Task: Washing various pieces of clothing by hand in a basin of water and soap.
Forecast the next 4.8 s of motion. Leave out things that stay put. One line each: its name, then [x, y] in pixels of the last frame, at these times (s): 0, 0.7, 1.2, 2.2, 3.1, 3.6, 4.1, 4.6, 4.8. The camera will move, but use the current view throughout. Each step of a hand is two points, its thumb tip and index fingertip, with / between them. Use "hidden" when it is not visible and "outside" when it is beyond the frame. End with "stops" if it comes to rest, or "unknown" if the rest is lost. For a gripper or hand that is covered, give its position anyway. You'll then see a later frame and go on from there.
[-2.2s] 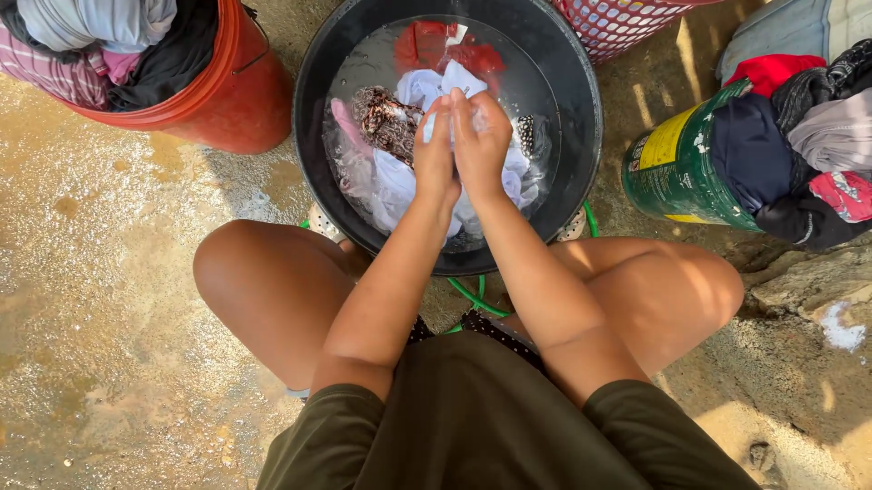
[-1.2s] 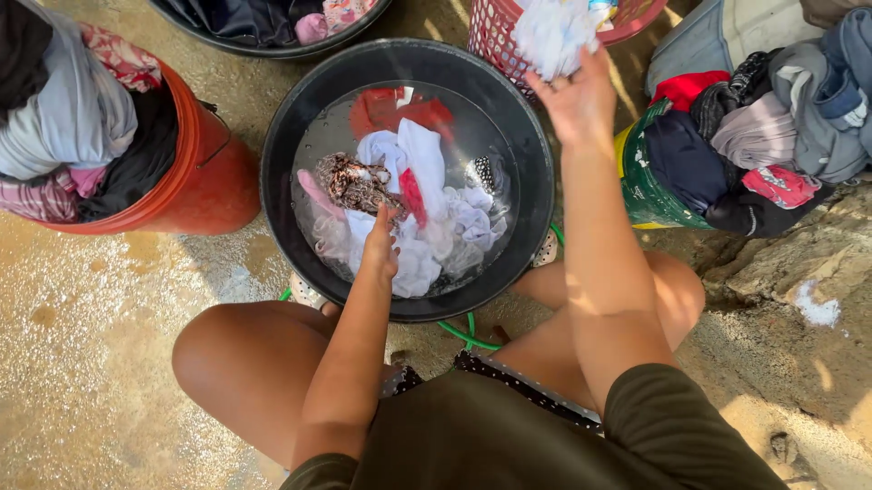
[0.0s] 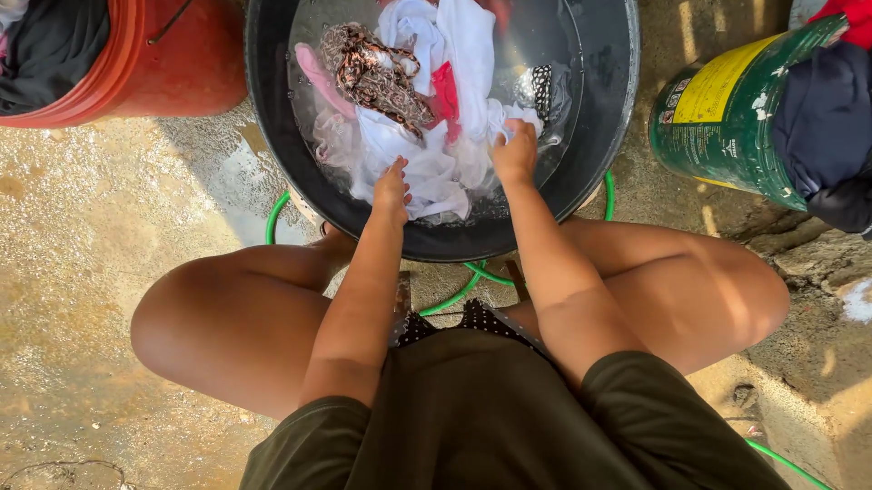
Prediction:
white garment: [510, 125] [463, 165] [447, 167] [492, 97] [443, 129] [446, 190] [463, 151] [485, 189] [446, 182]
left hand: [399, 157]/[406, 161] [409, 147]/[426, 141] [417, 131]/[408, 134] [492, 75]/[484, 79] [396, 146]/[369, 115] [436, 224]/[420, 205] [448, 178]/[417, 112] [461, 203]/[481, 126] [388, 132]/[417, 112]
right hand: [493, 137]/[500, 126] [494, 127]/[479, 127] [476, 131]/[459, 132] [512, 91]/[513, 50] [509, 108]/[512, 102] [483, 205]/[488, 202] [511, 133]/[490, 124] [514, 125]/[478, 112] [486, 140]/[459, 126]

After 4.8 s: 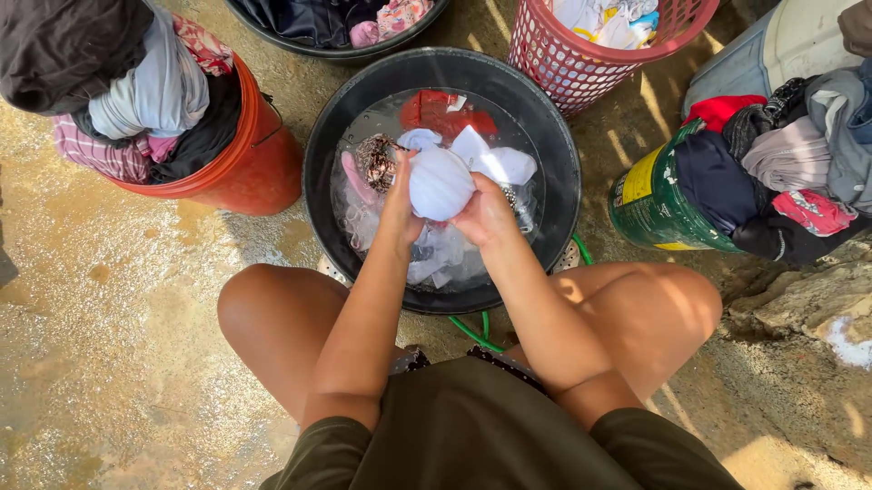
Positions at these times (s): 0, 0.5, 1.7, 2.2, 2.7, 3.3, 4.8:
white garment: [440, 184] [444, 187] [623, 28] hidden hidden hidden hidden
white garment: [490, 158] [490, 158] [490, 158] [483, 175] [460, 199] [459, 220] [458, 177]
left hand: [402, 155]/[421, 151] [434, 158]/[437, 164] [420, 213]/[421, 214] [423, 232]/[425, 235] [384, 228]/[399, 231] [438, 214]/[437, 229] [456, 178]/[454, 147]
right hand: [469, 171]/[450, 165] [458, 157]/[451, 157] [608, 16]/[622, 8] [464, 212]/[466, 203] [426, 233]/[423, 233] [448, 225]/[431, 234] [488, 177]/[466, 180]

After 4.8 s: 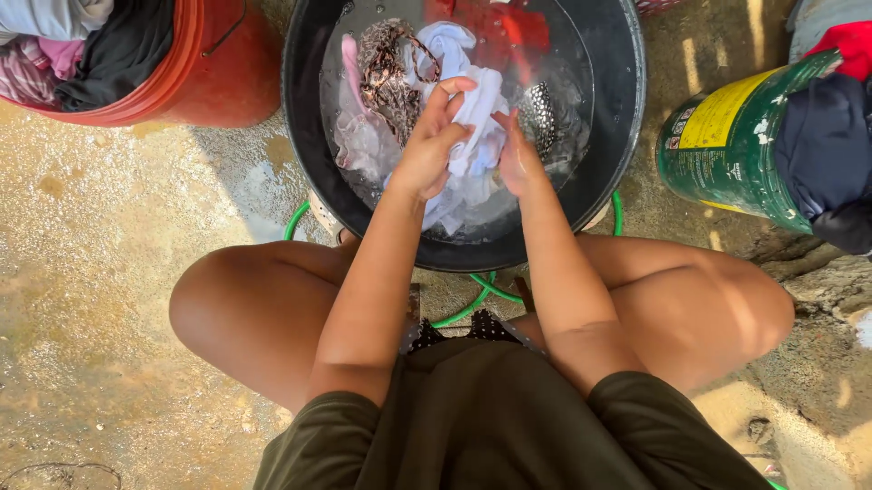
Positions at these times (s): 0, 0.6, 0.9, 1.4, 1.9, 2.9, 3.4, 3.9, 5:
white garment: [476, 125] [444, 136] [463, 163] [506, 105] [470, 100] [513, 60] outside stops
dark red garment: [499, 30] [499, 30] [499, 30] [499, 30] [499, 30] [499, 30] [499, 30] [499, 30] outside
left hand: [471, 132]/[471, 86] [414, 164]/[392, 147] [441, 202]/[419, 147] [461, 141]/[447, 64] [443, 87]/[471, 32] [401, 63]/[432, 74] [417, 76]/[437, 82] [444, 141]/[453, 146] [461, 148]/[468, 155]
right hand: [515, 111]/[486, 113] [478, 169]/[481, 161] [476, 206]/[481, 200] [586, 67]/[595, 51] [519, 34]/[494, 36] [532, 45]/[538, 17] outside [514, 47]/[508, 44] [506, 84]/[504, 61]

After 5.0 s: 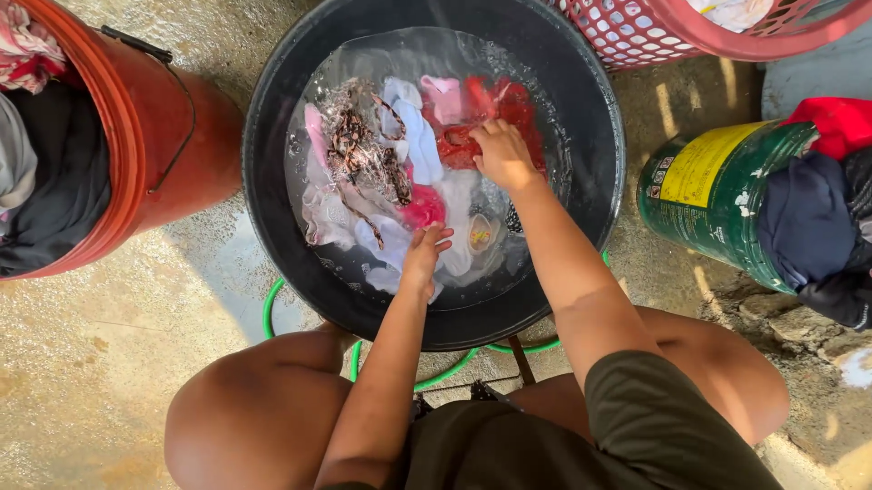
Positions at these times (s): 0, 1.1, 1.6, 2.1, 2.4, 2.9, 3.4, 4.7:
dark red garment: [490, 129] [451, 232] [411, 221] [421, 230] [433, 247] [477, 266] [441, 254] [504, 189]
left hand: [435, 223]/[444, 225] [452, 216]/[456, 217] [394, 219]/[368, 207] [419, 261]/[396, 222] [434, 266]/[377, 199] [468, 265]/[446, 175] [367, 236]/[412, 179] [413, 190]/[461, 194]
right hand: [476, 155]/[472, 133] [502, 193]/[490, 184] [461, 194]/[456, 189] [453, 206]/[454, 207] [469, 211]/[452, 222] [543, 183]/[515, 192] [501, 200]/[488, 198] [589, 116]/[550, 123]

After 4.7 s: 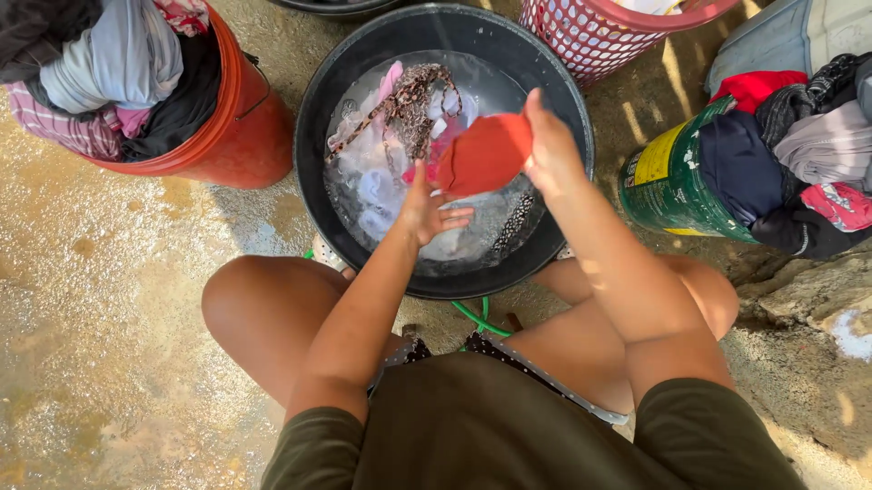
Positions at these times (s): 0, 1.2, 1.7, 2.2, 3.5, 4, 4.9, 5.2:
dark red garment: [485, 154] outside hidden hidden hidden hidden hidden hidden
leopard-print garment: [413, 103] [414, 112] [441, 165] [491, 141] [426, 191] [445, 179] hidden hidden
black-and-white dotted garment: [514, 222] [514, 222] [514, 222] [514, 222] [514, 222] [514, 222] [514, 222] [511, 200]
left hand: [418, 163]/[456, 178] [435, 177]/[448, 187] [439, 177]/[442, 182] [452, 188]/[442, 129] [418, 163]/[443, 156] [411, 164]/[435, 167] [427, 166]/[443, 169] [453, 183]/[451, 171]
right hand: [540, 92]/[516, 105] [415, 114]/[423, 92] [476, 206]/[476, 201] [537, 139]/[527, 114] [401, 177]/[419, 185] [437, 184]/[446, 156] [539, 152]/[539, 156] [505, 205]/[505, 204]

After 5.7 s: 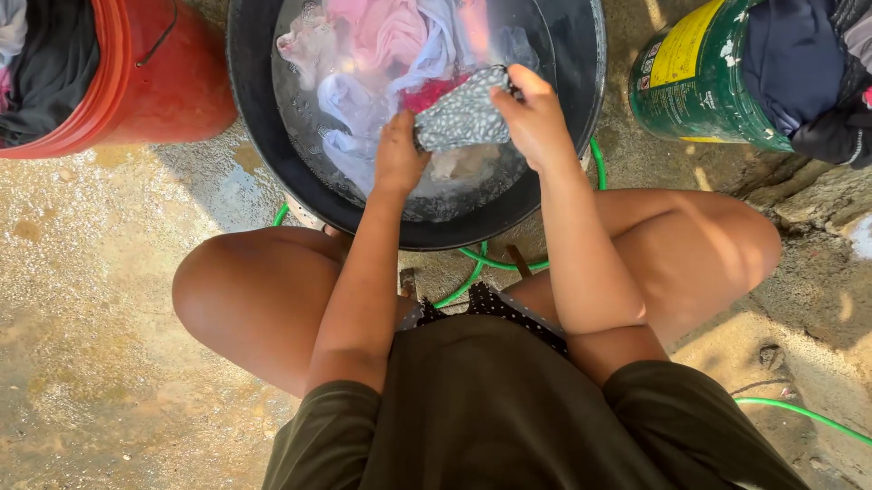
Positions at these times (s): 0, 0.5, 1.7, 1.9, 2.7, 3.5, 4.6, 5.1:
black-and-white dotted garment: [463, 113] [444, 163] [412, 178] [434, 180] [473, 113] [419, 193] [478, 82] outside
left hand: [436, 156]/[423, 124] [422, 145]/[399, 124] [408, 167]/[374, 159] [430, 183]/[398, 150] [445, 148]/[458, 72] [425, 118]/[447, 111] [393, 119]/[419, 119] [415, 114]/[429, 116]
right hand: [486, 96]/[489, 97] [467, 143]/[469, 136] [445, 190]/[439, 181] [465, 199]/[464, 191] [544, 98]/[529, 96] [392, 212]/[428, 209] [505, 57]/[499, 39] outside

